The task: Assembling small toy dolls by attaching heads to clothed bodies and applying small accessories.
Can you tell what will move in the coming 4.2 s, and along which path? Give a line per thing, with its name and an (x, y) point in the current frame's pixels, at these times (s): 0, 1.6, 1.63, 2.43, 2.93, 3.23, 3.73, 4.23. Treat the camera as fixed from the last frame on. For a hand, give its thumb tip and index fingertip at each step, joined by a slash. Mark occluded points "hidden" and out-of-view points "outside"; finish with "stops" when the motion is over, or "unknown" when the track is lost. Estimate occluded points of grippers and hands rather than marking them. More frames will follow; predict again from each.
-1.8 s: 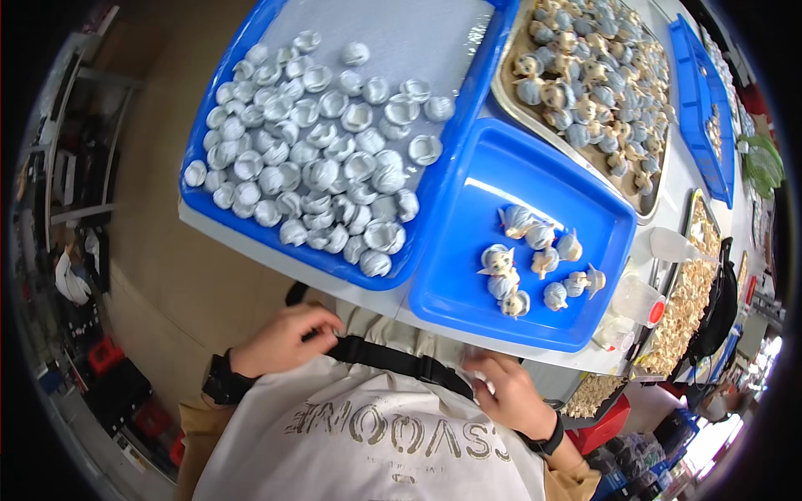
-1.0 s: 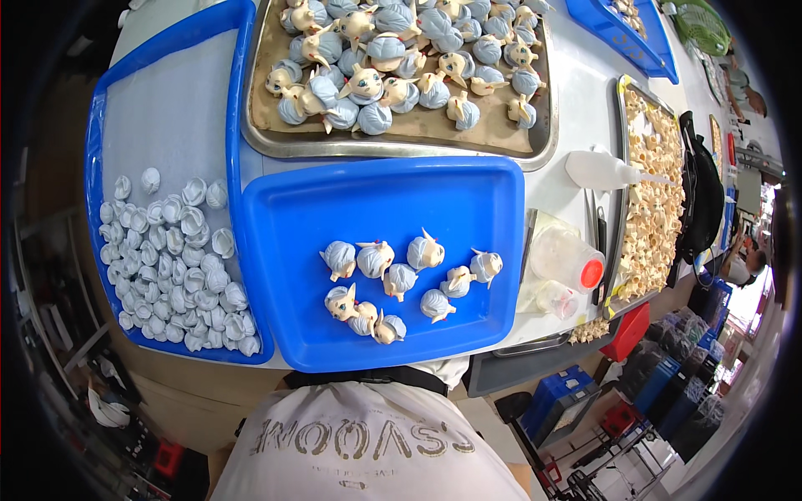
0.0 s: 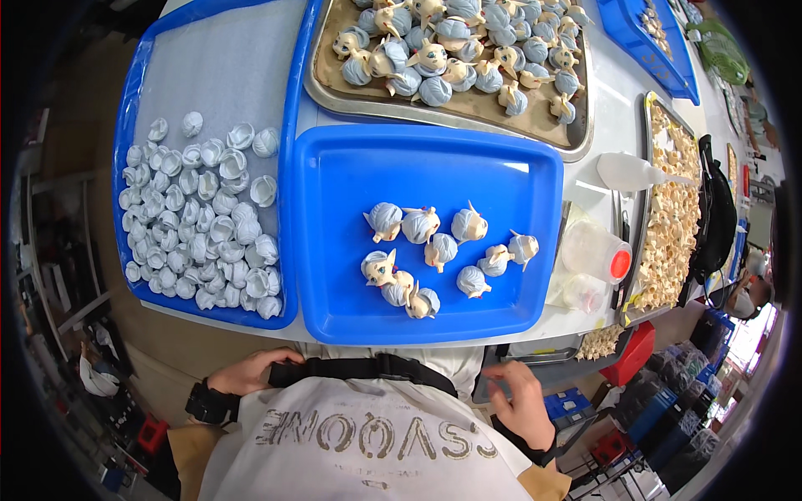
left hand: (290, 385)/(302, 360) (377, 391)/(367, 372) (377, 395)/(365, 375) (289, 390)/(297, 393) (302, 408)/(315, 404) (298, 404)/(310, 400) (280, 392)/(291, 392) (313, 390)/(324, 374)
right hand: (488, 388)/(491, 372) (436, 372)/(446, 378) (436, 373)/(446, 379) (466, 398)/(456, 406) (455, 411)/(442, 408) (462, 417)/(450, 416) (466, 406)/(461, 419) (439, 394)/(437, 375)

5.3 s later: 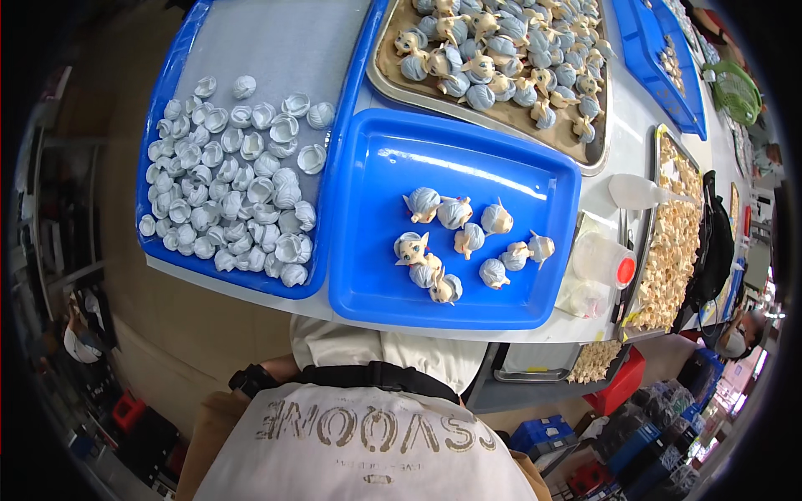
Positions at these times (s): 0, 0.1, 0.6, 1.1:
left hand: (315, 362)/(321, 356) (312, 349)/(319, 345) (290, 362)/(292, 352) (320, 366)/(334, 355)
right hand: (449, 395)/(452, 387) (452, 393)/(455, 386) (481, 380)/(482, 377) (465, 413)/(460, 393)

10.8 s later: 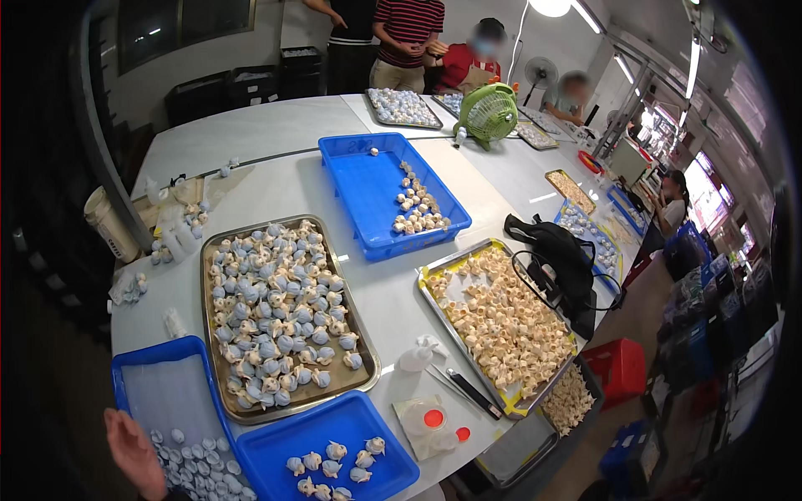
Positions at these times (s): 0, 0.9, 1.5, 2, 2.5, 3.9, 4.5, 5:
handful of light blue doll hair caps: hidden hidden hidden hidden (162, 449) (154, 442) (196, 494) outside
left hand: (114, 418)/(121, 413) (187, 449)/(167, 418) (204, 477)/(170, 432) (190, 467)/(173, 434) (172, 457)/(159, 440) (141, 425)/(150, 421) (193, 486)/(200, 474) outside/(221, 494)

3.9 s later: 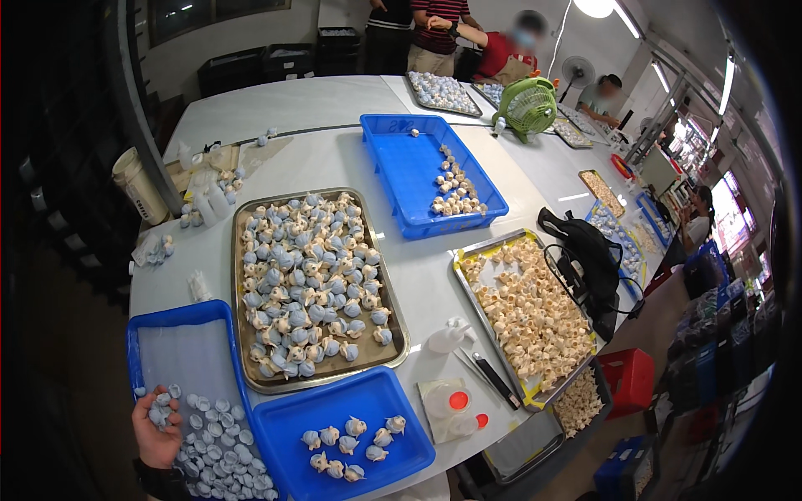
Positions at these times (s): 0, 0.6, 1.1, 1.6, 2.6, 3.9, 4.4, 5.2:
handful of light blue doll hair caps: (160, 410) (201, 467) (220, 490) (271, 481) (254, 479) (327, 498) (343, 500) (323, 500)
cream doll head with pointed ears: hidden hidden hidden hidden (546, 375) (412, 481) (372, 486) outside
left hand: (149, 391)/(158, 388) (198, 458)/(207, 446) (211, 480)/(228, 468) (266, 472)/(279, 457) (250, 469)/(258, 453) outside/(346, 482) outside/(367, 484) outside/(343, 495)
right hand: outside (560, 389)/(567, 378) (536, 375)/(543, 355) (535, 372)/(536, 362) (545, 369)/(549, 356) (416, 488)/(404, 467) (391, 491)/(365, 484) outside/(344, 495)

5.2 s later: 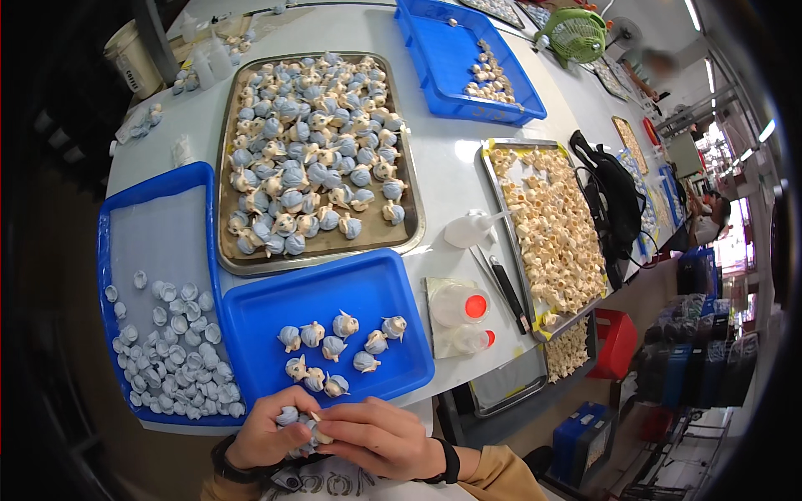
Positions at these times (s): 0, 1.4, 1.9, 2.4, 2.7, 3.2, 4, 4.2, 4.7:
handful of light blue doll hair caps: (296, 425) (238, 391) (239, 394) (245, 400) (269, 410) (324, 425) (331, 434) (277, 428) (246, 409)
cream doll head with pointed ears: (322, 432) (488, 344) (483, 341) (487, 344) (499, 355) (360, 435) (362, 432) (391, 380) (358, 385)
left hand: (310, 429)/(320, 417) (208, 365)/(245, 370) (208, 372)/(248, 376) (217, 385)/(256, 387) (253, 406)/(288, 400) (343, 432)/(359, 419) (357, 425)/(358, 434) (240, 386)/(297, 429) (231, 392)/(250, 397)
right hand: (324, 447)/(322, 421) (484, 353)/(496, 337) (482, 352)/(488, 331) (485, 354)/(497, 336) (489, 364)/(504, 349) (362, 451)/(372, 427) (353, 443)/(360, 408) (381, 392)/(397, 368) (567, 322)/(579, 312)

